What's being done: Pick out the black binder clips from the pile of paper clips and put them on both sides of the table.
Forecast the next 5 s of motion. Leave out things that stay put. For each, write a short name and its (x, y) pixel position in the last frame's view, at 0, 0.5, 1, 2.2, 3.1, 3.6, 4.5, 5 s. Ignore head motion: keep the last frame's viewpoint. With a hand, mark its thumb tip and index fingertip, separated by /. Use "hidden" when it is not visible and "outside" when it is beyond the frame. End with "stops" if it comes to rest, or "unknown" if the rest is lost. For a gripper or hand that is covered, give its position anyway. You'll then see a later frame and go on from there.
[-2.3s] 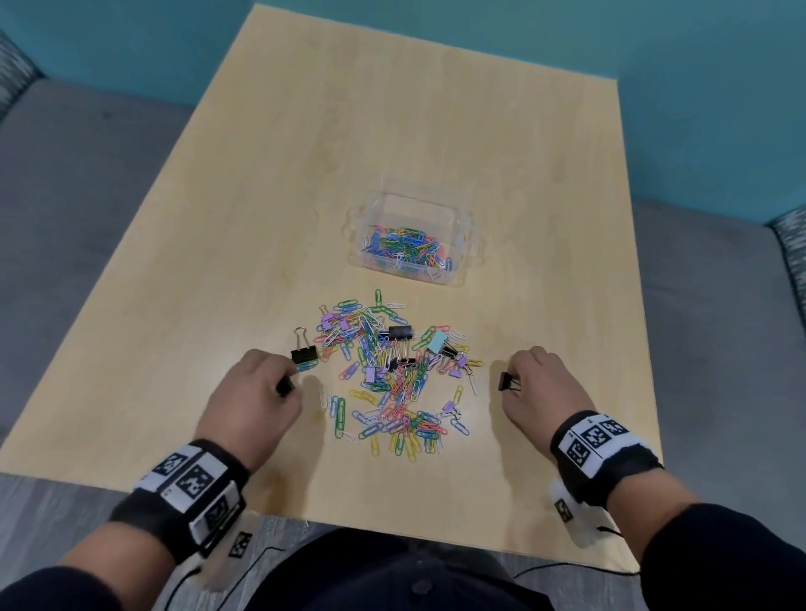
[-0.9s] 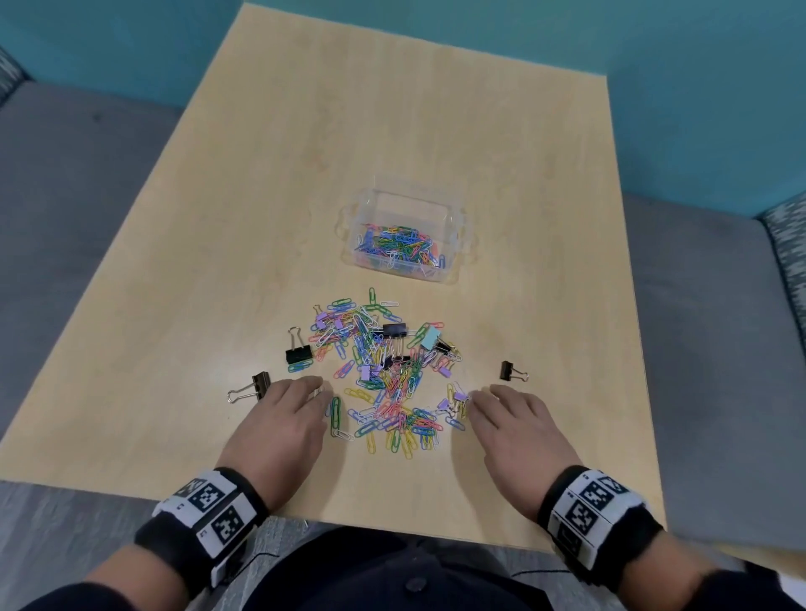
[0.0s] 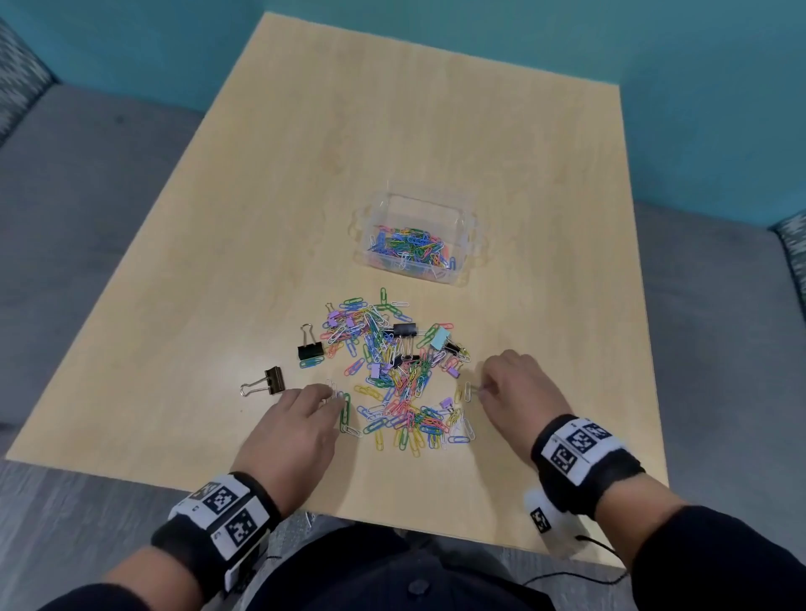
small purple binder clip: (490, 371) (502, 358) stops
small purple binder clip: (453, 372) (453, 372) (476, 362) (488, 372) stops
small purple binder clip: (446, 403) (444, 393) (488, 368) (502, 382) stops
bunch of colored paper clips: (405, 416) (405, 416) (405, 416) (405, 416) (404, 401) (409, 392) hidden hidden
left hand: (328, 433)/(335, 409) (337, 440)/(346, 416) (336, 435)/(344, 414) (332, 432)/(338, 409) (364, 430)/(379, 418) (371, 397)/(373, 398) (354, 322)/(350, 324) (416, 433)/(409, 373)
right hand: (487, 389)/(490, 392) (489, 439)/(452, 397) (512, 414)/(491, 379) (481, 451)/(457, 409) (434, 424)/(420, 411) (445, 395)/(447, 395) (467, 342)/(457, 335) (418, 420)/(427, 355)

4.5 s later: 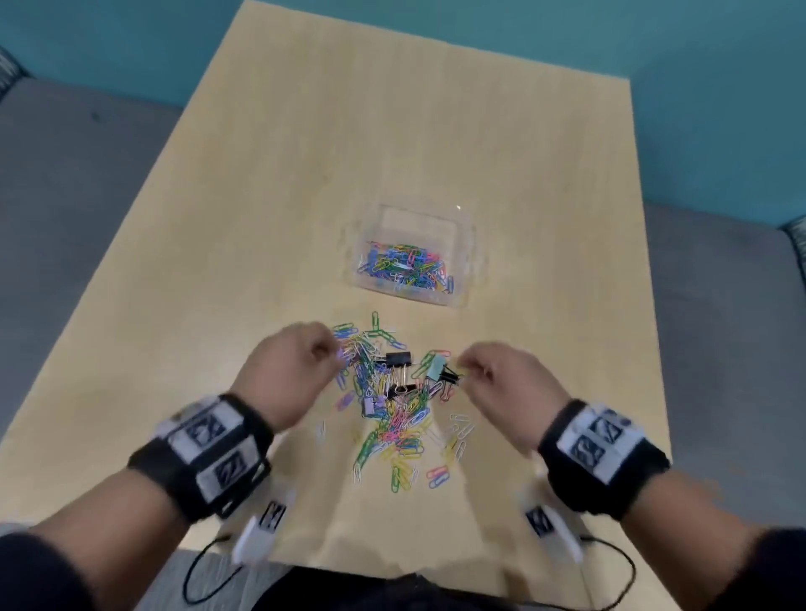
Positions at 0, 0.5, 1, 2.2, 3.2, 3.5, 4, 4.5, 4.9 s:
bunch of colored paper clips: (401, 438) (407, 444) (406, 437) (411, 307) hidden hidden hidden hidden hidden
left hand: (342, 359)/(337, 361) (410, 477)/(403, 410) (365, 474)/(374, 464) (370, 309)/(376, 308) (321, 432)/(329, 412) (311, 448)/(318, 429) (310, 463)/(317, 443) (325, 480)/(331, 454) (337, 496)/(334, 444)
right hand: (466, 378)/(455, 370) (413, 460)/(422, 388) (438, 451)/(429, 441) (447, 303)/(451, 305) (483, 347)/(485, 341) (511, 344)/(517, 352) (479, 395)/(455, 383) (507, 352)/(497, 351) (455, 435)/(460, 392)

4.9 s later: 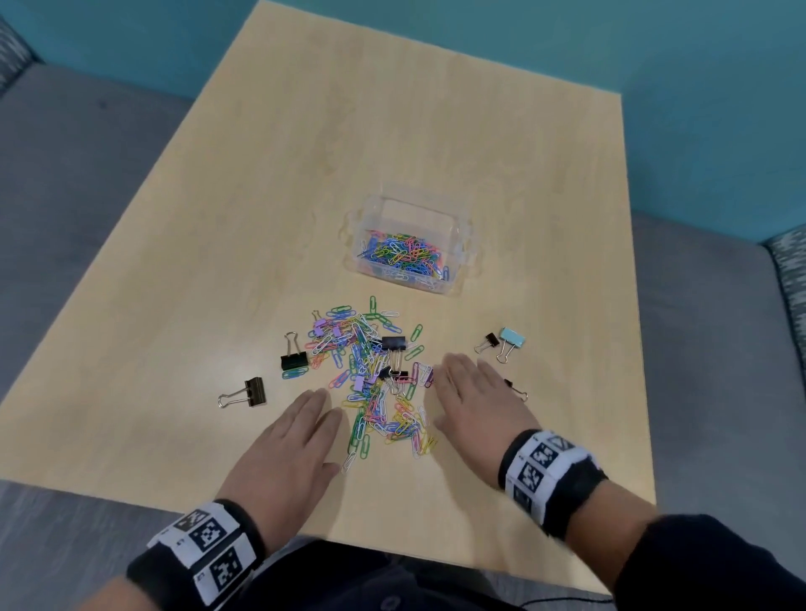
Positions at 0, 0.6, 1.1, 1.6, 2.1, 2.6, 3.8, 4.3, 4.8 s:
wide black binder clip: (393, 343) (393, 343) (393, 343) (393, 343) (393, 343) (393, 343) (394, 354) (460, 336) (464, 339)
bunch of colored paper clips: (394, 422) (394, 422) (396, 429) (386, 407) (388, 410) (399, 274) hidden hidden hidden
left hand: (330, 467)/(329, 420) (351, 448)/(342, 402) (344, 455)/(341, 406) (359, 432)/(365, 423) (356, 413)/(362, 418) (358, 279)/(360, 274) (314, 396)/(324, 377) (319, 422)/(330, 403) (316, 440)/(329, 418)
right hand: (446, 414)/(451, 376) (446, 400)/(419, 353) (425, 446)/(437, 395) (406, 426)/(400, 415) (419, 411)/(409, 411) (442, 292)/(439, 284) (414, 360)/(413, 356) (464, 378)/(445, 365) (433, 435)/(391, 406)

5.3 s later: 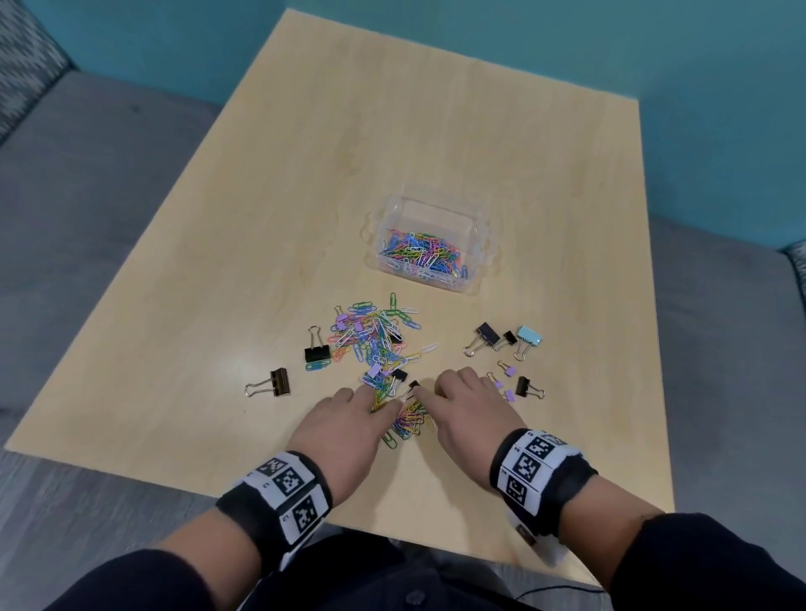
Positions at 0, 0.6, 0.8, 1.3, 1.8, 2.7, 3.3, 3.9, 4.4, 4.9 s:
small black binder clip: (399, 375) (428, 365) (486, 341) stops
small black binder clip: (414, 385) (456, 374) (456, 374) (458, 370) (463, 358) stops
small purple binder clip: (374, 370) (374, 370) (374, 370) (374, 370) (374, 370) (359, 372) (321, 391) stops
bunch of colored paper clips: (404, 420) (436, 409) (428, 410) (410, 412) (398, 410) stops
left hand: (352, 457)/(388, 412) (395, 409)/(437, 355) (408, 417)/(442, 375) (358, 473)/(377, 436) (358, 411)/(380, 363) (354, 377)/(353, 371) (320, 394)/(317, 394) (323, 410)/(323, 407) (371, 452)/(373, 450) (362, 462)/(372, 451)
right hand: (448, 427)/(421, 394) (485, 427)/(466, 399) (476, 442)/(453, 394) (485, 430)/(462, 379) (462, 427)/(434, 372) (421, 411)/(388, 365) (446, 409)/(433, 392) (438, 387)/(435, 388) (466, 376)/(457, 375) (484, 430)/(458, 400)

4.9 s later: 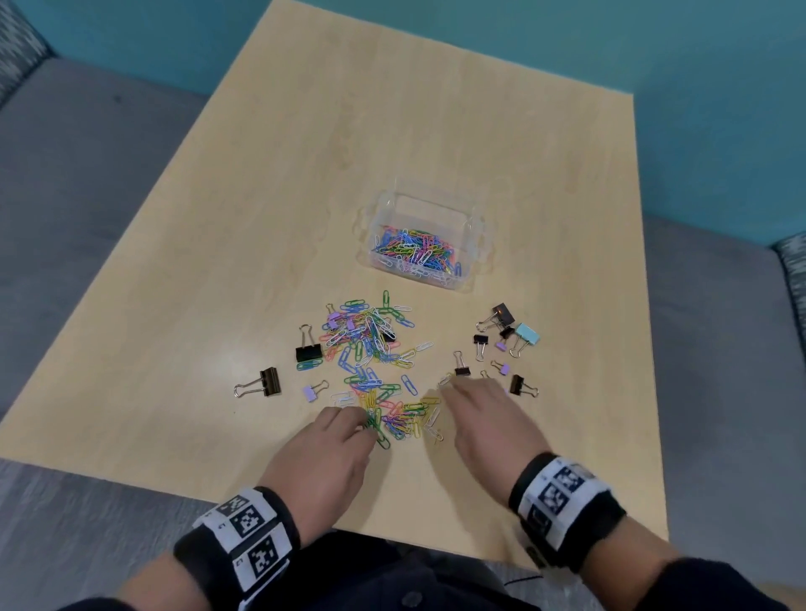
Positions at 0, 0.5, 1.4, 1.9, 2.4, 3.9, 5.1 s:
bunch of colored paper clips: (397, 415) (397, 415) (387, 408) (392, 375) (398, 352) hidden hidden
bunch of colored paper clips: hidden hidden hidden hidden hidden (392, 370) (421, 226)
left hand: (355, 463)/(365, 452) (350, 460)/(366, 440) (374, 454)/(362, 384) (357, 404)/(372, 395) (373, 374)/(377, 377) (377, 386)/(382, 370) (403, 230)/(404, 228)
right hand: (478, 430)/(451, 400) (451, 474)/(437, 419) (412, 447)/(416, 385) (425, 396)/(403, 383) (423, 377)/(415, 377) (403, 379)/(397, 363) (438, 236)/(442, 233)

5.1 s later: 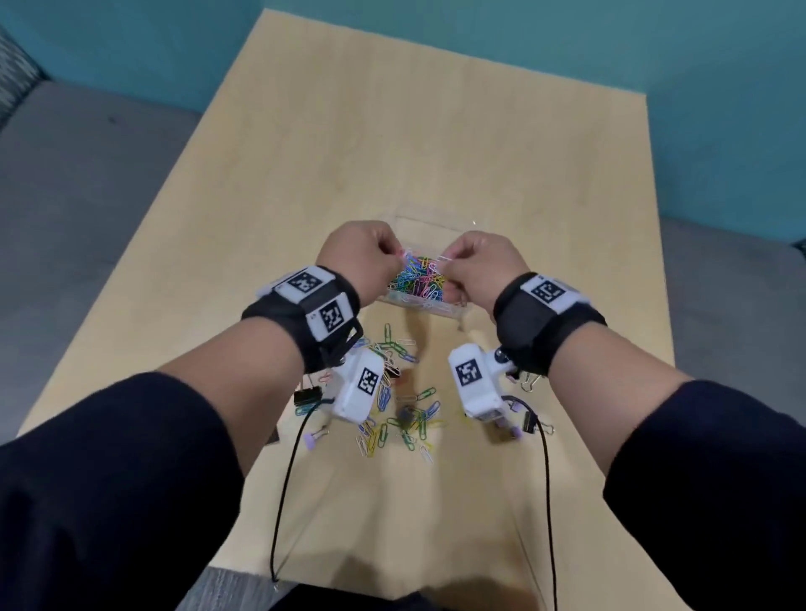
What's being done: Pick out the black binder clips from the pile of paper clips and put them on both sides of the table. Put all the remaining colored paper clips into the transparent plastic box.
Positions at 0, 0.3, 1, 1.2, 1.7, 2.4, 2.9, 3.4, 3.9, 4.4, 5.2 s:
bunch of colored paper clips: (401, 423) (401, 423) (395, 416) (395, 419) (395, 426) (424, 255) hidden hidden hidden hidden hidden
left hand: (402, 265)/(403, 265) (368, 313)/(369, 298) (380, 425)/(386, 402) (367, 434)/(378, 427) (371, 423)/(375, 425) (411, 257)/(417, 249) (360, 512)/(363, 449) (378, 514)/(363, 451) (341, 507)/(337, 455) (333, 476)/(331, 436) (362, 456)/(353, 405)
right hand: (440, 269)/(444, 267) (447, 320)/(443, 300) (409, 428)/(401, 401) (428, 434)/(404, 415) (422, 427)/(415, 426) (440, 260)/(438, 258) (453, 510)/(452, 441) (412, 498)/(424, 441) (414, 488)/(413, 428) (405, 490)/(403, 431) (407, 490)/(403, 432)

